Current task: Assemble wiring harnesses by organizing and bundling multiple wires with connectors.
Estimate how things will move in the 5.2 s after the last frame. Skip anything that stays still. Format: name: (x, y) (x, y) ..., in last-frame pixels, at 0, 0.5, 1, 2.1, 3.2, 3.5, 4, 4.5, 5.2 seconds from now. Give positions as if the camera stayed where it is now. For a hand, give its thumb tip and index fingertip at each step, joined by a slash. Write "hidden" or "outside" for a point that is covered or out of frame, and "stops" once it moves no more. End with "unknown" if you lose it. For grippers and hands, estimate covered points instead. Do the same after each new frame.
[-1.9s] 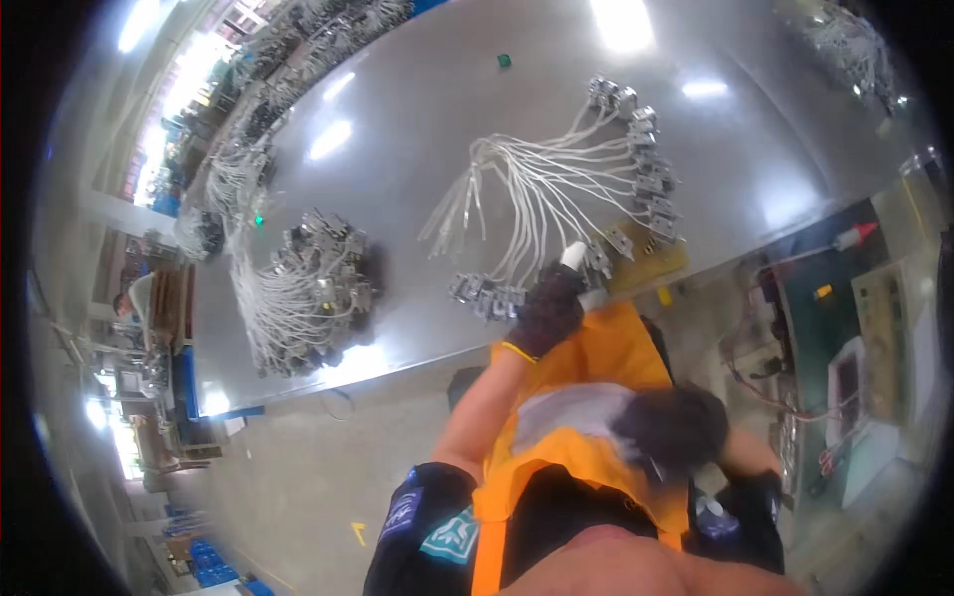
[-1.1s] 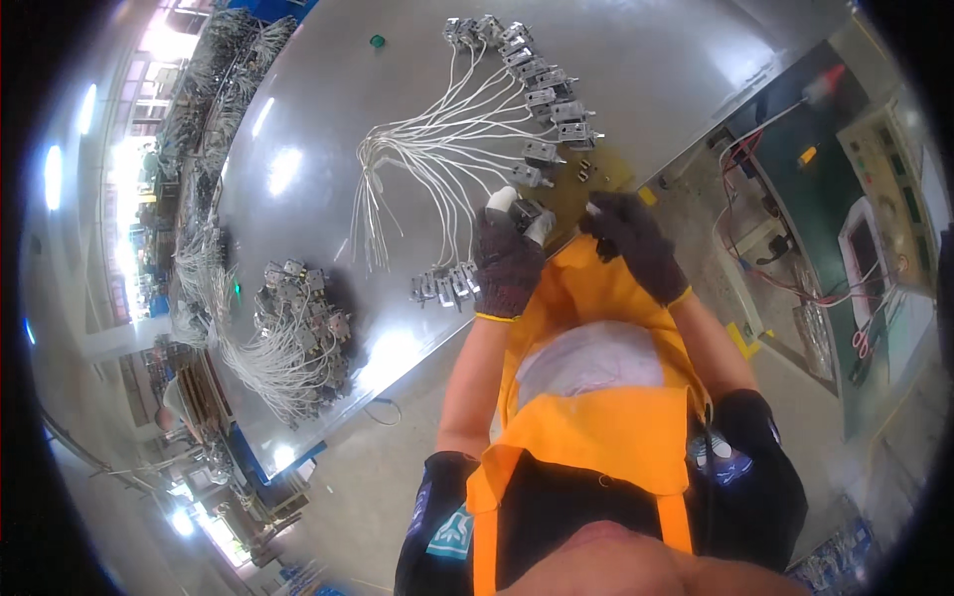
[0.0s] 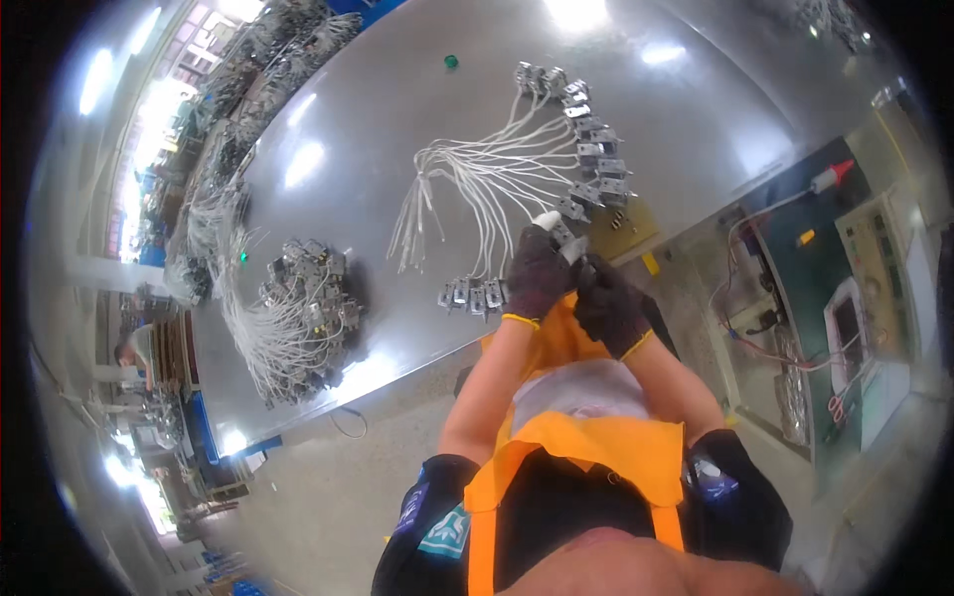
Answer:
white wire bundle with metal connectors: (514, 176) (518, 173) (516, 170) (512, 178) (526, 160) (521, 160) (519, 156) stops
left hand: (577, 243)/(559, 220) (570, 246)/(546, 215) (578, 242)/(560, 219) (551, 318)/(527, 255) (555, 254)/(535, 222) (580, 255)/(557, 220) (589, 251)/(567, 221) (565, 261)/(545, 224) (565, 247)/(551, 214)
right hand: (594, 268)/(586, 270) (618, 237)/(617, 223) (584, 272)/(579, 259) (593, 283)/(584, 269) (624, 258)/(609, 250) (606, 275)/(592, 268) (588, 273)/(585, 263) (606, 249)/(589, 253) (615, 281)/(606, 270)

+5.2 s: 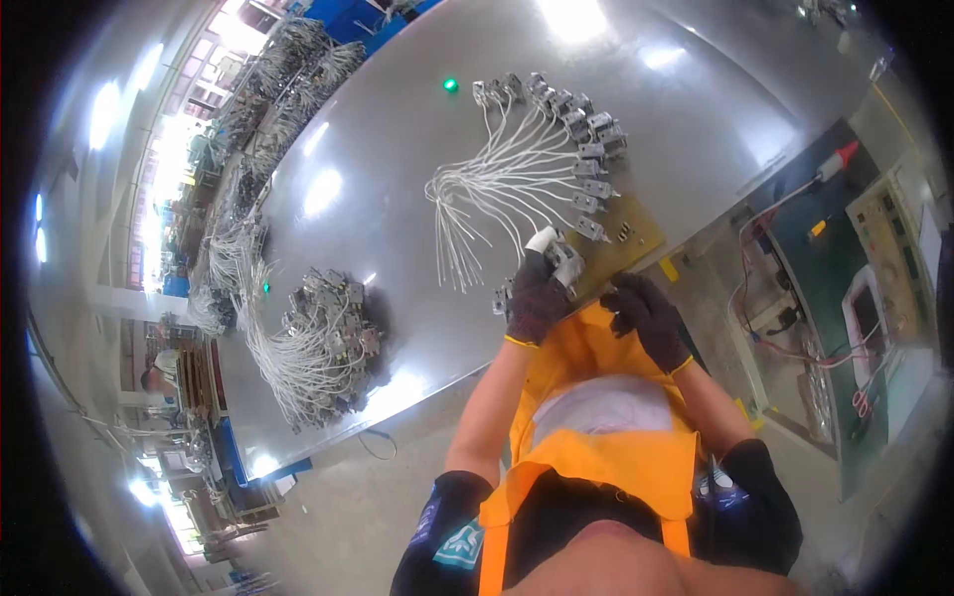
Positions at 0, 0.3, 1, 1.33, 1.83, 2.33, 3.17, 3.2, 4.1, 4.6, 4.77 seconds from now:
white wire bundle with metal connectors: (522, 171) (523, 168) (520, 169) (533, 163) (533, 159) (523, 160) (520, 163) (520, 161) (541, 163) (533, 159) (532, 160)
left hand: (574, 264)/(558, 232) (593, 261)/(577, 237) (590, 247)/(577, 234) (587, 275)/(584, 245) (566, 260)/(545, 236) (582, 257)/(576, 238) (594, 256)/(576, 235) (595, 258)/(577, 235) (571, 271)/(558, 237) (576, 263)/(563, 237) (579, 258)/(563, 235)
right hand: (626, 294)/(617, 283) (596, 290)/(592, 277) (600, 284)/(589, 279) (594, 279)/(586, 284) (591, 233)/(583, 215) (587, 294)/(583, 282) (604, 276)/(599, 290) (603, 278)/(600, 293) (623, 229)/(611, 226) (590, 295)/(583, 286) (590, 290)/(583, 270)

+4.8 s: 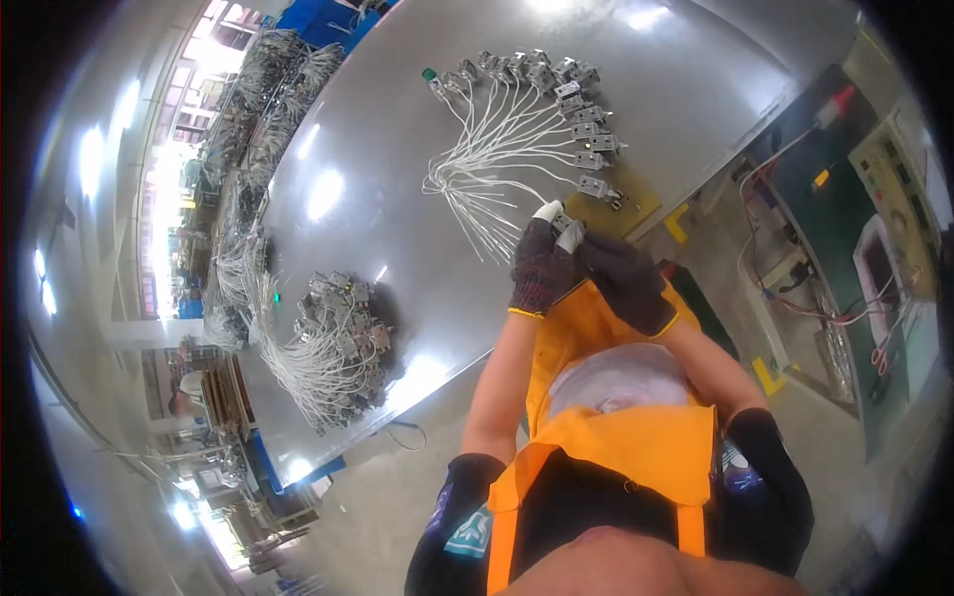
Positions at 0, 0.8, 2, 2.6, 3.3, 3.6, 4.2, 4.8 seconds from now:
white wire bundle with metal connectors: (514, 137) (517, 136) (514, 132) (517, 137) (523, 129) (496, 112) (479, 196) outside
left hand: (576, 230)/(558, 209) (577, 248)/(556, 213) (581, 228)/(563, 204) (570, 232)/(558, 206) (434, 147)/(449, 139) (438, 92)/(434, 89) (353, 140)/(320, 117) (422, 225)/(403, 194)
right hand: (589, 263)/(580, 243) (612, 220)/(597, 204) (607, 254)/(599, 242) (604, 253)/(589, 253) (781, 118)/(781, 96) (534, 62)/outside (384, 167)/(378, 121) outside

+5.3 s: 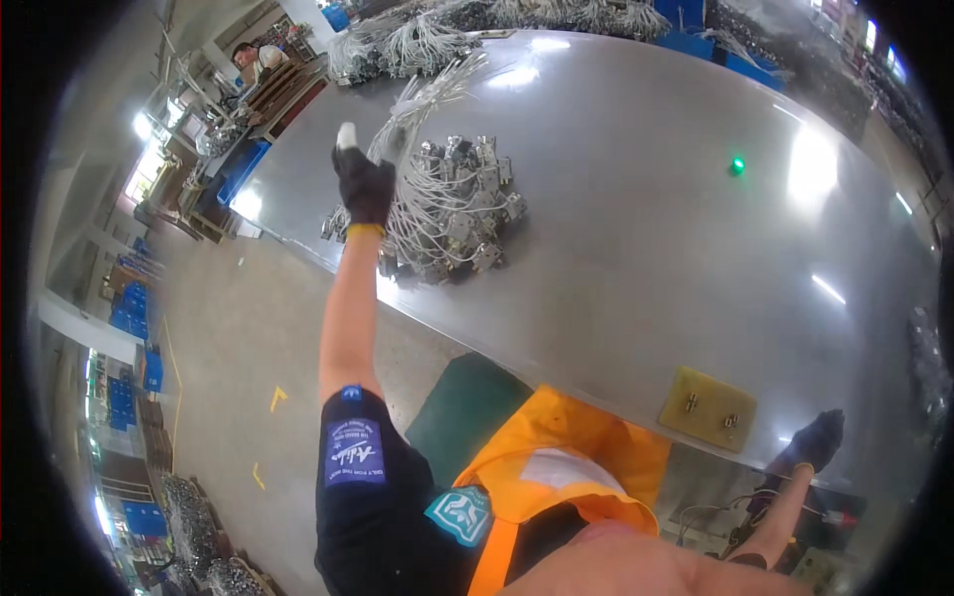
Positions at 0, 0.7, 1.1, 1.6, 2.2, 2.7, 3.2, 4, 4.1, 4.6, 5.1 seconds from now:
white wire bundle with metal connectors: hidden (485, 203) (570, 244) (622, 286) (683, 277) (676, 281) (693, 292) (689, 294) (689, 294) (666, 301) (650, 223)
pile of white wire harnesses: (435, 201) (424, 221) (447, 235) (470, 219) (454, 202) (443, 200) (435, 197) (449, 190) stops
left hand: (403, 139)/(345, 124) (444, 163)/(427, 139) (513, 179)/(476, 139) (495, 144)/(494, 122) (452, 122)/(447, 99) (553, 237)/(568, 228) (445, 223)/(414, 195) (420, 190)/(417, 190) (425, 184)/(422, 187) (463, 174)/(467, 143) (685, 309)/(704, 275)
right hand: (823, 421)/(833, 412) (510, 157)/(515, 131) (624, 174)/(610, 163) (683, 187)/(679, 171) (797, 200)/(783, 191) (768, 200)/(747, 197) (796, 222)/(779, 206) (797, 227)/(775, 213) (794, 224)/(772, 211) (771, 194)/(741, 181) (692, 280)/(692, 255)

